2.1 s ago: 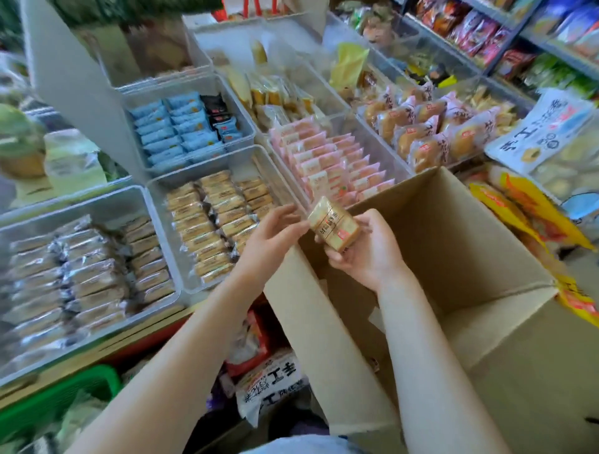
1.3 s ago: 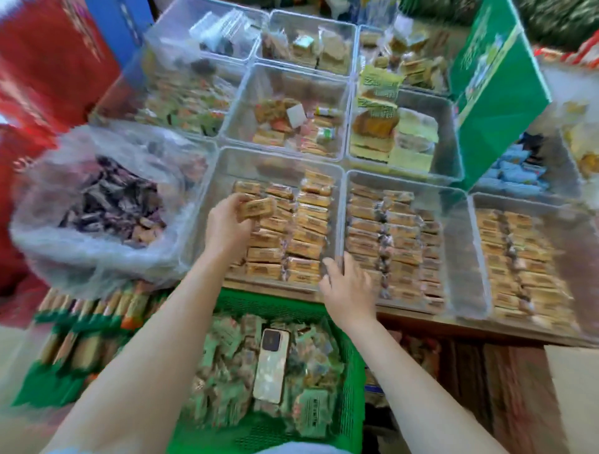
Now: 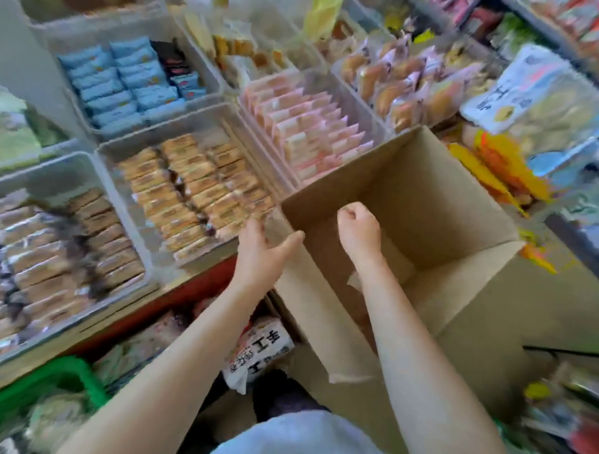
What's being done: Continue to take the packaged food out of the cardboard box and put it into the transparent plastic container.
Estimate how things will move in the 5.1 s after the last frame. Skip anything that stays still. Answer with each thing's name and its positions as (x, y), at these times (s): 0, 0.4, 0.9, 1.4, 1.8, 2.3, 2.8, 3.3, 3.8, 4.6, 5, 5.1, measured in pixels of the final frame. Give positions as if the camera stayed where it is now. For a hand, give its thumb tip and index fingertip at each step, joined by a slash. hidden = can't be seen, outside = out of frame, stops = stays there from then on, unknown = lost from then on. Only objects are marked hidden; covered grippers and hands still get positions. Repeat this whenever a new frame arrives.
wrapped golden biscuit pack: hidden (312, 281) (313, 278) (288, 212) outside outside outside hidden hidden hidden hidden hidden
wrapped golden biscuit pack: hidden (306, 249) (306, 249) hidden hidden hidden hidden hidden hidden (287, 260) (319, 223) (326, 215)
open cardboard box: (393, 243) (383, 255) (395, 255) (324, 250) (324, 250) (324, 250) (324, 250) (324, 250) (391, 241) (391, 242) (406, 243) (407, 247)
left hand: (298, 229)/(263, 214) (301, 243)/(286, 210) (305, 238)/(284, 204) (252, 222)/(242, 204) outside outside outside outside/(25, 282) (323, 239)/(276, 204) (310, 244)/(274, 204) (323, 231)/(281, 200) (317, 229)/(283, 200)
right hand: (343, 210)/(335, 207) (326, 272)/(323, 281) (308, 260)/(317, 263) (297, 190)/(263, 199) outside outside outside (87, 265)/(63, 273) (346, 230)/(344, 234) (285, 262)/(291, 260) (327, 213)/(319, 217) (336, 204)/(323, 202)

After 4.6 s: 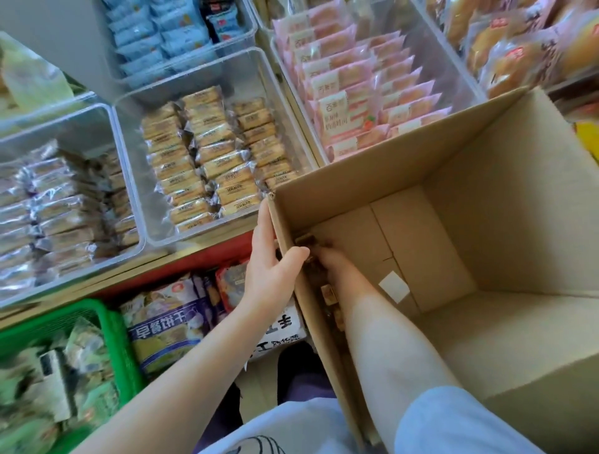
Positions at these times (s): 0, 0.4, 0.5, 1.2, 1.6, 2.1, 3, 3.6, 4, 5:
wrapped golden biscuit pack: (308, 247) (332, 219) (327, 216) outside outside outside hidden hidden hidden hidden
wrapped golden biscuit pack: hidden hidden hidden hidden hidden hidden hidden (337, 292) (331, 277) outside
open cardboard box: (440, 253) (458, 263) (454, 273) hidden hidden hidden (354, 320) (464, 261) (463, 263) outside
left hand: (304, 249)/(271, 190) (318, 240)/(279, 187) (295, 242)/(275, 188) outside outside outside (170, 239)/(177, 236) (304, 229)/(289, 184) (305, 226)/(287, 188) outside
right hand: (306, 248)/(317, 246) (350, 207)/(338, 209) (349, 203)/(332, 197) outside outside outside (247, 193)/(235, 208) (350, 273)/(340, 284) (328, 269)/(335, 273) outside

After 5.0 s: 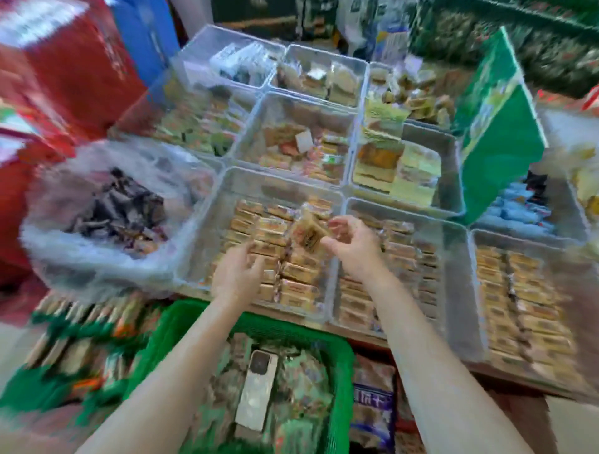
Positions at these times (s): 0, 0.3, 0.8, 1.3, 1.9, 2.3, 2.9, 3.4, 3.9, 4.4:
wrapped golden biscuit pack: (310, 234) (273, 196) (271, 212) hidden hidden hidden hidden hidden hidden hidden
wrapped golden biscuit pack: outside outside outside outside outside outside outside (305, 223) (272, 206) (279, 205)
open cardboard box: (576, 429) (576, 429) (576, 429) (576, 429) outside outside (551, 420) stops
left hand: (269, 258)/(263, 249) (232, 264)/(237, 264) (231, 262)/(235, 261) (467, 334)/(473, 336) outside outside outside (253, 256)/(246, 245) (252, 252)/(242, 258) (273, 269)/(264, 255)
right hand: (323, 240)/(328, 226) (283, 206)/(282, 192) (284, 226)/(280, 213) (580, 340)/(568, 354) outside outside outside (321, 228)/(325, 218) (289, 204)/(283, 199) (337, 246)/(329, 245)

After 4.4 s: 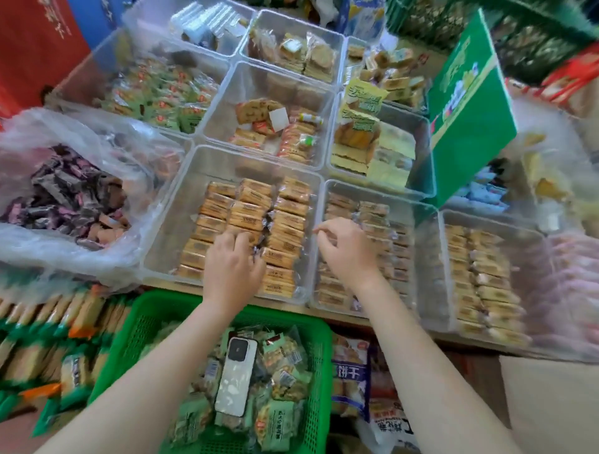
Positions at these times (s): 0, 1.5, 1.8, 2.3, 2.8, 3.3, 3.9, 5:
wrapped golden biscuit pack: hidden outside outside (524, 333) (286, 184) (261, 170) (254, 175) (257, 176)
open cardboard box: (554, 407) outside outside (554, 427) stops
left hand: (254, 256)/(244, 241) outside/(587, 364) outside (510, 320)/(502, 323) (229, 208)/(233, 200) (249, 193)/(244, 182) (251, 201)/(249, 188) (235, 238)/(234, 223)
right hand: (322, 230)/(313, 229) outside outside (533, 332)/(514, 329) (293, 199)/(300, 186) (272, 178)/(273, 163) (257, 197)/(268, 180) (269, 261)/(282, 247)

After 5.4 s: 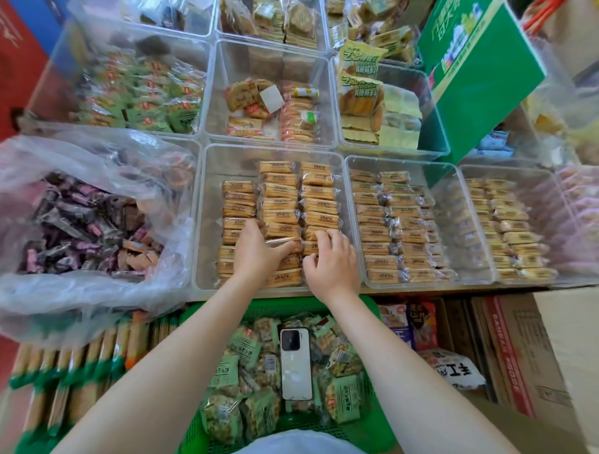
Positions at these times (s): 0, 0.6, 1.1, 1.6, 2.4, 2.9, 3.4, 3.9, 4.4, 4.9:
left hand: (296, 241)/(263, 225) (271, 262)/(251, 245) (268, 266)/(261, 238) (273, 271)/(254, 269) (261, 249)/(253, 259) (263, 247)/(258, 253) (265, 238)/(260, 240) (269, 242)/(265, 242) (263, 227)/(261, 235) (265, 229)/(251, 235)
right hand: (312, 253)/(318, 234) (312, 256)/(316, 237) (293, 275)/(290, 277) (301, 266)/(303, 267) (294, 250)/(304, 258) (299, 252)/(303, 252) (298, 243)/(297, 244) (299, 243)/(302, 243) (298, 232)/(302, 223) (301, 228)/(305, 221)

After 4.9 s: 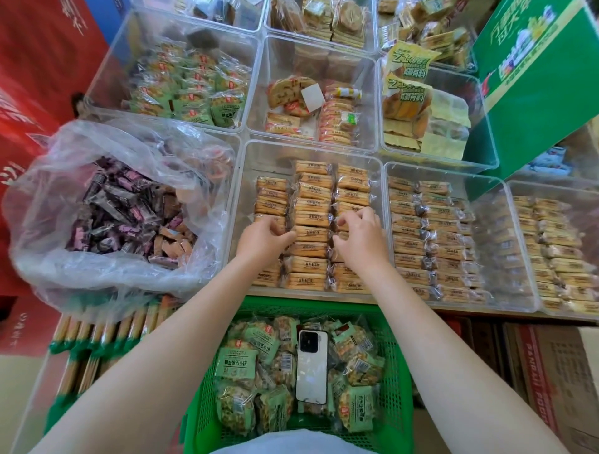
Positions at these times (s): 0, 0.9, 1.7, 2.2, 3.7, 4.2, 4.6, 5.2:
left hand: (296, 230)/(282, 235) (299, 212)/(284, 212) (304, 206)/(291, 202) (299, 187)/(292, 194) (310, 169)/(306, 160) (332, 193)/(332, 171) (351, 198)/(348, 174) (350, 214)/(347, 189)
right hand: (333, 233)/(338, 226) (331, 228)/(332, 209) (335, 208)/(334, 199) (329, 211)/(322, 195) (331, 195)/(332, 169) (335, 197)/(345, 175) (374, 191)/(373, 173) (368, 202)/(371, 190)

